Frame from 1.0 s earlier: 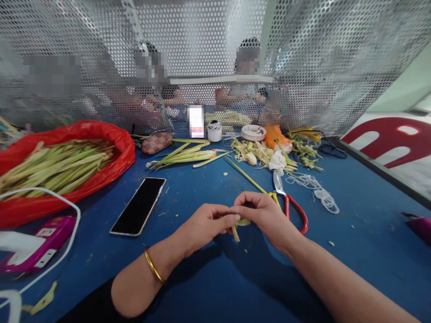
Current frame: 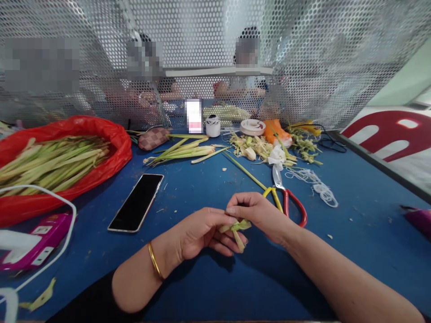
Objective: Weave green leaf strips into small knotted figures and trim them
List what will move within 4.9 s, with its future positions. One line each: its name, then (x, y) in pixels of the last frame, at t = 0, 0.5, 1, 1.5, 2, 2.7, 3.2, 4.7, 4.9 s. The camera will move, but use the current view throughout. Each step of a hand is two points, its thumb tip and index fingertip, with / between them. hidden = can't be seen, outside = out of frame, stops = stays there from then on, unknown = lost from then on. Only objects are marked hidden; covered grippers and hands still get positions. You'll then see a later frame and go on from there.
cross-shaped knotted leaf figure: (236, 229) (234, 230) (239, 238) (224, 208) (225, 213) (225, 196) (225, 199) (221, 196) (221, 195)
left hand: (239, 221)/(243, 232) (237, 224)/(243, 226) (241, 235)/(247, 247) (228, 195)/(234, 204) (234, 208)/(233, 213) (230, 205)/(235, 199) (232, 209)/(235, 198) (228, 200)/(225, 194) (226, 198)/(225, 194)
right hand: (224, 210)/(231, 216) (226, 211)/(234, 215) (223, 212)/(231, 219) (225, 205)/(234, 207) (232, 201)/(235, 209) (224, 219)/(217, 216) (230, 230)/(217, 222) (229, 208)/(233, 223) (228, 209)/(231, 223)

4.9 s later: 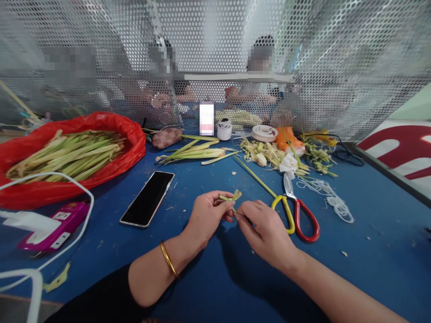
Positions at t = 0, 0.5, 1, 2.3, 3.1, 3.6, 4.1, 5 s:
cross-shaped knotted leaf figure: (232, 198) (242, 223) (241, 229) (238, 219) (236, 197) (235, 200) (230, 194) (236, 208)
left hand: (237, 202)/(236, 197) (245, 219)/(249, 225) (241, 226)/(241, 235) (249, 215)/(248, 219) (240, 201)/(239, 191) (239, 203)/(237, 193) (232, 196)/(232, 189) (239, 201)/(241, 203)
right hand: (239, 213)/(241, 228) (241, 210)/(237, 210) (239, 209)/(243, 215) (244, 204)/(245, 212) (235, 210)/(235, 228) (234, 217)/(240, 235) (239, 199)/(235, 220) (243, 196)/(243, 200)

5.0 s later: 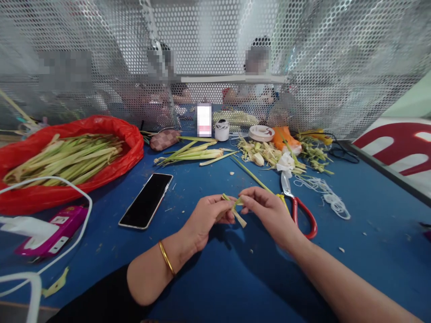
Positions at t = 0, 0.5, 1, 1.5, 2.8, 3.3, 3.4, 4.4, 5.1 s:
cross-shaped knotted leaf figure: (234, 207) (233, 207) (234, 205) (236, 214) (234, 206) (229, 195) (229, 196) (238, 202) (245, 205)
left hand: (238, 201)/(240, 202) (236, 199)/(237, 204) (233, 195)/(236, 200) (238, 200)/(233, 209) (240, 198)/(240, 202) (237, 197)/(235, 194) (237, 199)/(236, 195) (239, 205)/(235, 202) (244, 208)/(237, 206)
right hand: (241, 195)/(241, 199) (239, 201)/(242, 210) (247, 192)/(244, 194) (234, 209)/(236, 211) (238, 200)/(238, 204) (233, 204)/(237, 219) (233, 205)/(238, 222) (252, 215)/(245, 214) (244, 204)/(242, 203)

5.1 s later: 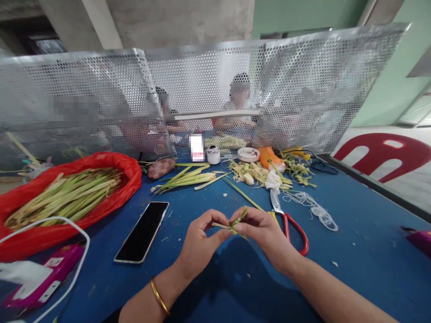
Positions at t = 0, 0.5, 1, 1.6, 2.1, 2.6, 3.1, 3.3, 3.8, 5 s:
cross-shaped knotted leaf figure: (232, 227) (235, 233) (237, 241) (235, 241) (222, 219) (225, 237) (220, 239) stops
narrow green leaf strip: (245, 196) (245, 196) (245, 196) (245, 196) (245, 196) (241, 194) (248, 179) (225, 206) (237, 194) (220, 187)
wide pale leaf strip: (208, 183) (208, 183) (208, 183) (208, 183) (208, 183) (208, 183) (208, 183) (208, 183) (213, 183) (217, 193)
left hand: (234, 230)/(228, 228) (241, 240)/(229, 227) (244, 242)/(238, 242) (240, 243)/(238, 244) (228, 227)/(228, 214) (225, 248)/(227, 222) (220, 216)/(223, 211) (227, 206)/(229, 203) (205, 187)/(207, 190) (202, 198)/(201, 191)
right hand: (232, 225)/(232, 224) (232, 221)/(237, 231) (231, 223)/(234, 234) (228, 220)/(233, 232) (237, 205)/(233, 208) (246, 205)/(245, 206) (254, 196)/(254, 202) (232, 218)/(237, 225) (242, 201)/(246, 210) (217, 193)/(222, 200)

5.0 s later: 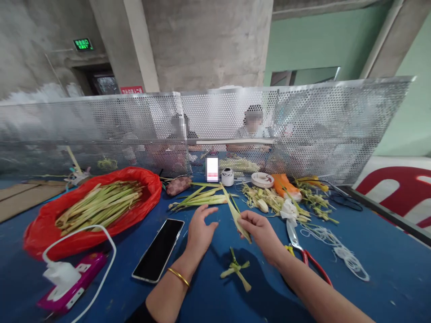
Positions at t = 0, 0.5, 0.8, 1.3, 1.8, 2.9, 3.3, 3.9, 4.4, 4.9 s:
wide pale leaf strip: (236, 217) (225, 225) (228, 223) (236, 219) (237, 232) (243, 219) (261, 207) (271, 210) (267, 201) (262, 193)
red and yellow handled scissors: (299, 251) (299, 251) (299, 251) (299, 251) (299, 251) (316, 255) (311, 250) (308, 239) (320, 236) (318, 239)
left hand: (219, 220)/(219, 212) (229, 217)/(226, 222) (215, 207)/(213, 215) (224, 214)/(222, 208) (233, 233)/(231, 235) (242, 221)/(242, 219) (259, 211)/(256, 208) (278, 213)/(274, 212) (264, 180)/(258, 187) (249, 188)/(245, 189)
right hand: (236, 218)/(240, 225) (231, 227)/(239, 237) (238, 226)/(247, 234) (243, 223)/(252, 229) (243, 229)/(243, 230) (307, 259)/(305, 242) (299, 258)/(288, 240) (291, 239)/(288, 237) (328, 230)/(299, 232) (322, 231)/(294, 235)

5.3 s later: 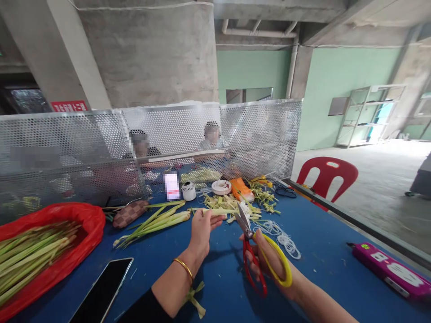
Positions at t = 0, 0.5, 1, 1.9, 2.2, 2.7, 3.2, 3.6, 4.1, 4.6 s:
wide pale leaf strip: (218, 212) (216, 217) (203, 274) (194, 266) (192, 263) (181, 258) (195, 280) (200, 270) (195, 244) (205, 231)
red and yellow handled scissors: (253, 240) (258, 245) (258, 257) stops
left hand: (215, 209)/(210, 212) (206, 213)/(203, 217) (195, 251)/(193, 258) (187, 251)/(192, 252) (179, 244)/(182, 239) (181, 246)/(182, 247) (203, 267)/(200, 269) (204, 273)/(204, 275) (187, 247)/(198, 265) (171, 239)/(170, 252)
right hand: (253, 229)/(242, 239) (252, 245)/(254, 240) (201, 250)/(199, 248) (182, 270)/(193, 275) (188, 268)/(201, 270) (183, 279)/(196, 284) (190, 257)/(195, 255) (200, 241)/(206, 245) (209, 247)/(200, 251) (212, 240)/(204, 242)

